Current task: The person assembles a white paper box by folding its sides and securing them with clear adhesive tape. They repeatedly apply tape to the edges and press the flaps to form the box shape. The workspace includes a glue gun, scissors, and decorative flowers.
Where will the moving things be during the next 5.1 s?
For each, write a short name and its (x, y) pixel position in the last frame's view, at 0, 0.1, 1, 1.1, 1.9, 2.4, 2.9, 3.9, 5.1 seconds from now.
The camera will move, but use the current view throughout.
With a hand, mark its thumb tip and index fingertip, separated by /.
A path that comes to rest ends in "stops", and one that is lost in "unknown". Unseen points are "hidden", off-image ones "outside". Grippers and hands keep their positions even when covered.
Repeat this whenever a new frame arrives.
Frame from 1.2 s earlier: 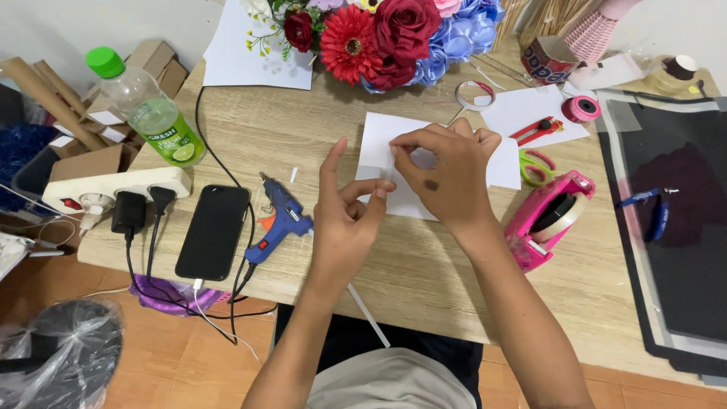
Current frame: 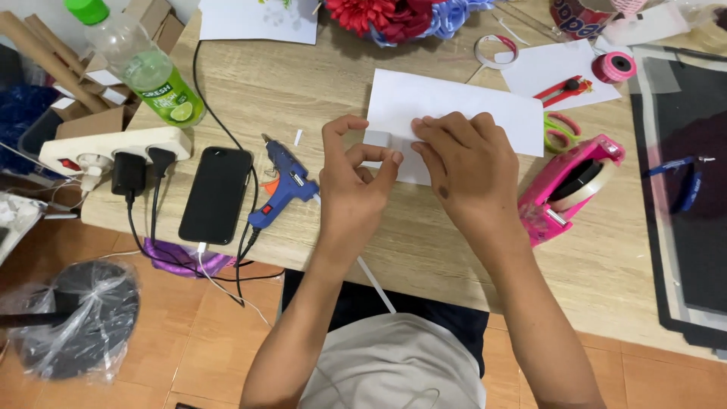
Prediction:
left hand: (394, 157)/(367, 124) (394, 158)/(365, 133) (393, 143)/(370, 120) (395, 143)/(374, 121) (379, 120)/(389, 133) (388, 135)/(377, 127) (399, 145)/(371, 128) (407, 182)/(361, 136) (561, 249)/(548, 229)
right hand: (420, 136)/(425, 135) (419, 136)/(424, 135) (418, 138)/(422, 136) (419, 136)/(426, 137) (415, 141)/(415, 127) (415, 139)/(409, 130) (416, 140)/(407, 130) (436, 166)/(424, 142) (541, 235)/(551, 230)

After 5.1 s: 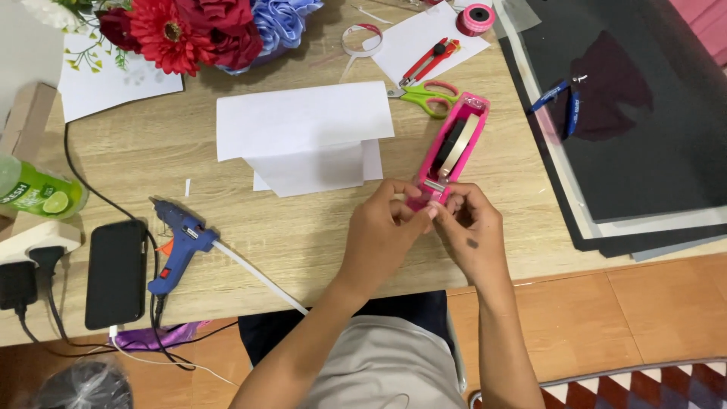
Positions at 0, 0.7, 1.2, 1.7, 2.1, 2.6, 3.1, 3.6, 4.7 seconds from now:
strip of clear tape: (431, 201) (370, 203) (346, 149) (347, 139) (345, 135) (345, 136) (341, 142) hidden hidden
left hand: (434, 216)/(422, 200) (364, 196)/(365, 203) (349, 168)/(327, 147) (346, 154)/(307, 143) (345, 155)/(307, 154) (345, 157)/(284, 123) (310, 188)/(293, 139) (301, 186)/(292, 137) (429, 231)/(425, 198)
right hand: (430, 205)/(439, 197) (375, 210)/(393, 156) (333, 128)/(329, 127) (339, 118)/(337, 116) (340, 111)/(330, 57) (338, 115)/(330, 86) (344, 145)/(334, 146) (349, 167)/(347, 103) (432, 205)/(450, 204)

